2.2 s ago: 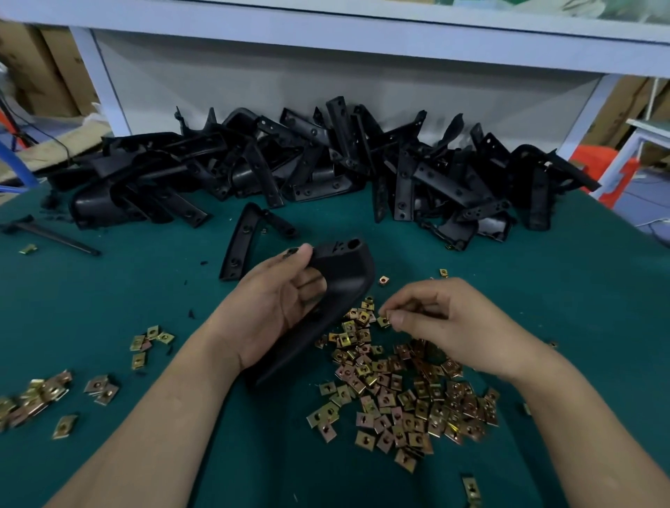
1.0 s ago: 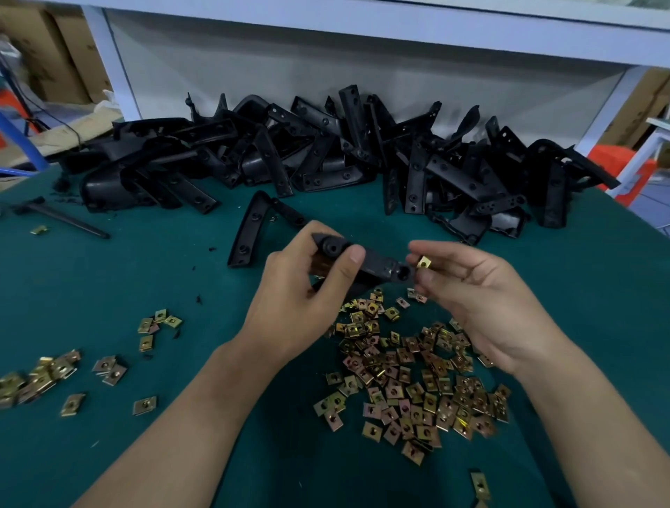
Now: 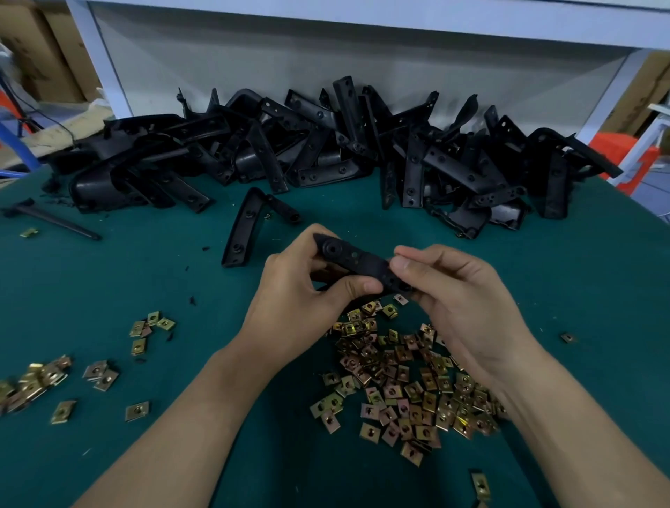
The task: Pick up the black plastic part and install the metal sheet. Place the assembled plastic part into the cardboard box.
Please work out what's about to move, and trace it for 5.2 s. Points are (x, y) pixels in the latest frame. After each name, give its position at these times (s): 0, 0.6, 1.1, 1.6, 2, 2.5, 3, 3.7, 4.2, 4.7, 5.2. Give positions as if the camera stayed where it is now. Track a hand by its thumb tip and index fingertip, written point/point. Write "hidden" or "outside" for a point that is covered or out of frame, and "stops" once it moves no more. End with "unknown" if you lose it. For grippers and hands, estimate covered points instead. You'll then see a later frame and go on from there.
black plastic bracket: (361, 267) (331, 246) (340, 254) (355, 270) (379, 294) (382, 297) (383, 298) (367, 277) (357, 270) (370, 270) outside
brass metal clip: (396, 264) (350, 227) (362, 237) (381, 259) (403, 298) (404, 302) (405, 305) (394, 277) (391, 252) (411, 227) outside
brass metal clip: hidden hidden (389, 316) (418, 254) (404, 260) (392, 266) (379, 269) (361, 257) (351, 241) (360, 222) outside
left hand: (382, 274)/(354, 257) (322, 232)/(313, 235) (327, 235)/(322, 243) (342, 248)/(341, 257) (372, 277)/(363, 281) (374, 280)/(364, 279) (375, 282)/(363, 282) (361, 261)/(355, 256) (352, 259)/(358, 229) (364, 252)/(363, 212) (572, 328)/(597, 302)
right hand: (401, 268)/(392, 261) (393, 286)/(384, 287) (394, 318)/(377, 313) (420, 264)/(421, 248) (408, 276)/(404, 246) (396, 278)/(393, 260) (390, 268)/(378, 252) (370, 290)/(367, 237) (384, 273)/(393, 245) (408, 250)/(407, 211) outside

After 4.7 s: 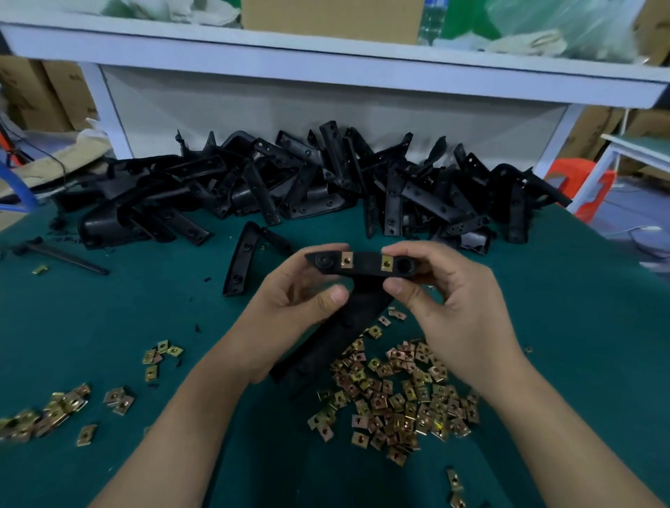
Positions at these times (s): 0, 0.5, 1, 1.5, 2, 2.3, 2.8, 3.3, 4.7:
black plastic bracket: (356, 299) (640, 368) outside hidden hidden hidden hidden hidden hidden
black plastic bracket: (247, 248) (247, 248) (247, 248) (247, 248) (247, 248) (250, 245) (338, 258) (299, 281) (288, 278)
brass metal clip: (387, 263) outside hidden hidden hidden hidden hidden hidden hidden
brass metal clip: (347, 260) outside hidden hidden hidden hidden hidden hidden hidden
left hand: (350, 284)/(348, 251) (512, 341)/(528, 320) outside outside (262, 306)/(240, 279) (253, 284)/(233, 258) (260, 251)/(276, 246) (330, 278)/(328, 272) (324, 276)/(319, 267)
right hand: (386, 281)/(383, 251) outside unknown

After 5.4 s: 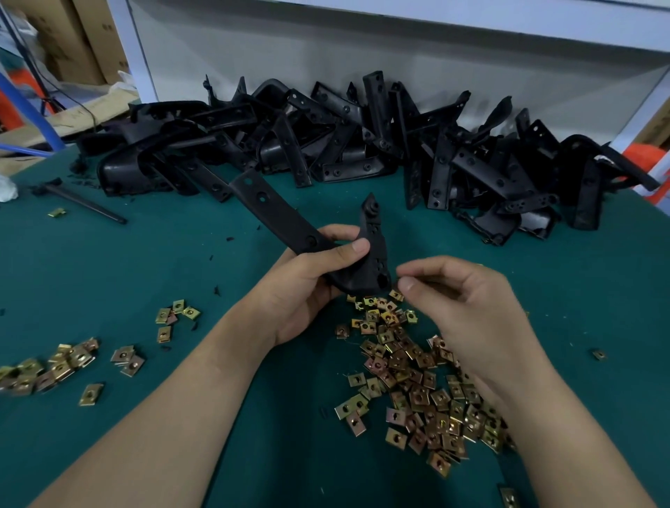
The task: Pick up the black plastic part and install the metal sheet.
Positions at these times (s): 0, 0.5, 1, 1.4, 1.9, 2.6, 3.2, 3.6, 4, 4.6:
black plastic bracket: (322, 247) (330, 252) (339, 260) (337, 263) (337, 258) (319, 245) (304, 241) (302, 239) (309, 242) (310, 245)
brass metal clip: (399, 279) (399, 273) (397, 302) (395, 313) (393, 293) (371, 264) (359, 257) (358, 256) (363, 272) (364, 275)
left hand: (368, 249)/(362, 238) (377, 264)/(373, 251) (379, 273)/(383, 262) (381, 279)/(378, 264) (370, 268)/(373, 255) (357, 242)/(355, 235) (346, 235)/(348, 214) (346, 235)/(351, 215) (352, 246)/(367, 227) (354, 248)/(369, 230)
right hand: (399, 285)/(395, 273) (410, 282)/(398, 257) (407, 316)/(390, 278) (403, 328)/(385, 296) (403, 303)/(389, 271) (386, 279)/(382, 267) (360, 328)/(354, 320) (351, 317)/(352, 322) (367, 304)/(370, 299) (367, 315)/(369, 308)

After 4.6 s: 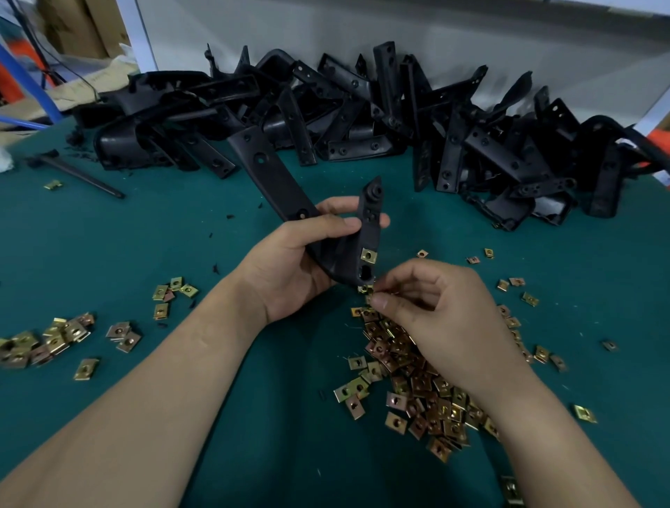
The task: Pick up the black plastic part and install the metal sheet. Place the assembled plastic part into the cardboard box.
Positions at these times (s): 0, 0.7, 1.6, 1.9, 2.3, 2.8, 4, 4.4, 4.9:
black plastic bracket: (312, 222) (304, 217) (323, 236) (325, 238) (323, 237) (340, 244) (400, 244) outside hidden
brass metal clip: (368, 256) (361, 242) (368, 290) (373, 288) (367, 291) (384, 300) hidden hidden hidden
brass metal clip: hidden (341, 398) (395, 248) (402, 244) (394, 250) (392, 253) (456, 223) hidden hidden
left hand: (359, 227)/(375, 208) (349, 217)/(361, 197) (374, 238)/(387, 231) (369, 239)/(386, 231) (372, 238)/(384, 233) (387, 248)/(400, 235) (414, 227)/(411, 204) outside unknown
right hand: (370, 297)/(373, 290) (327, 421)/(327, 389) (402, 261)/(396, 243) (412, 255)/(406, 242) (403, 266)/(402, 257) (392, 258)/(400, 245) (448, 273)/(465, 216) unknown

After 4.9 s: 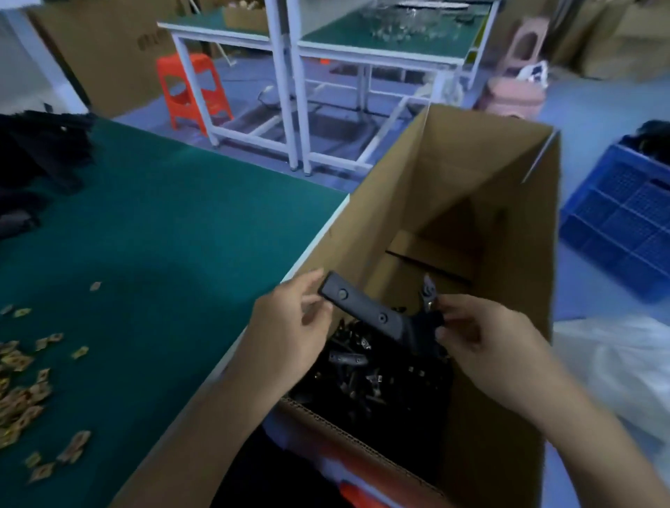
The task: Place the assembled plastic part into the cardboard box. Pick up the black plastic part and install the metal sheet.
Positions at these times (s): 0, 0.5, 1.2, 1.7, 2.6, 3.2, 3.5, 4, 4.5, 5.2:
left hand: (326, 302)/(326, 266) (197, 298)/(205, 286) outside outside outside outside outside outside outside outside
right hand: (438, 324)/(429, 292) (394, 316)/(374, 298) outside outside outside outside outside outside outside outside

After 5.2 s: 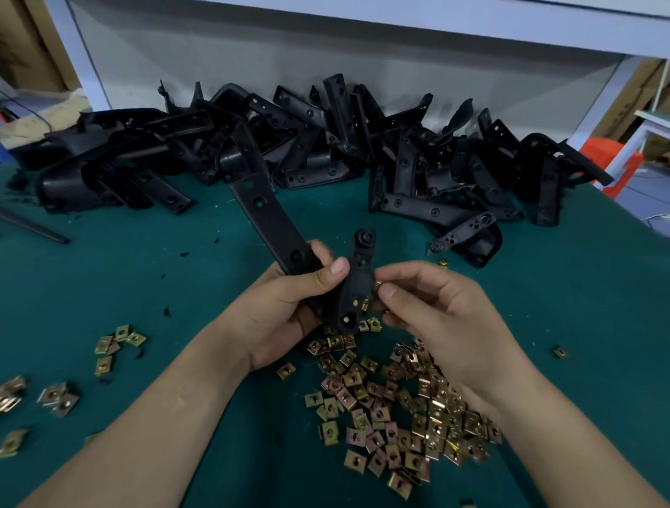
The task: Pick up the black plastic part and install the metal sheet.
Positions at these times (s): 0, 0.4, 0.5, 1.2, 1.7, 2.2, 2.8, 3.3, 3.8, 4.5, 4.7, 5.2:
black plastic bracket: (307, 266) (312, 274) (312, 274) (315, 277) (311, 275) (321, 284) (300, 262) (299, 259) (306, 265) (305, 270) (304, 270) (315, 275)
brass metal clip: (378, 284) (384, 275) (384, 276) (383, 293) (382, 281) (375, 293) (353, 247) (351, 244) (360, 246) (361, 248) (360, 248) (373, 257)
brass metal clip: hidden hidden hidden hidden hidden hidden hidden (368, 332) (379, 287) (374, 284) (371, 289) (367, 299)
left hand: (348, 269)/(330, 272) (362, 284)/(336, 284) (361, 283)/(337, 284) (359, 287)/(340, 283) (355, 280)/(338, 278) (372, 299)/(350, 293) (334, 257)/(321, 259) (330, 254)/(320, 255) (346, 273)/(324, 263) (346, 272)/(315, 271) (346, 271)/(313, 271) (356, 282)/(322, 276)
right hand: (379, 294)/(370, 280) (393, 283)/(380, 267) (394, 283)/(381, 268) (391, 302)/(390, 283) (391, 288)/(392, 271) (375, 296)/(375, 278) (369, 367)/(365, 365) (373, 337)/(366, 338) (386, 302)/(376, 285) (379, 298)/(377, 290) (381, 300)/(378, 287) (370, 307)/(369, 281)

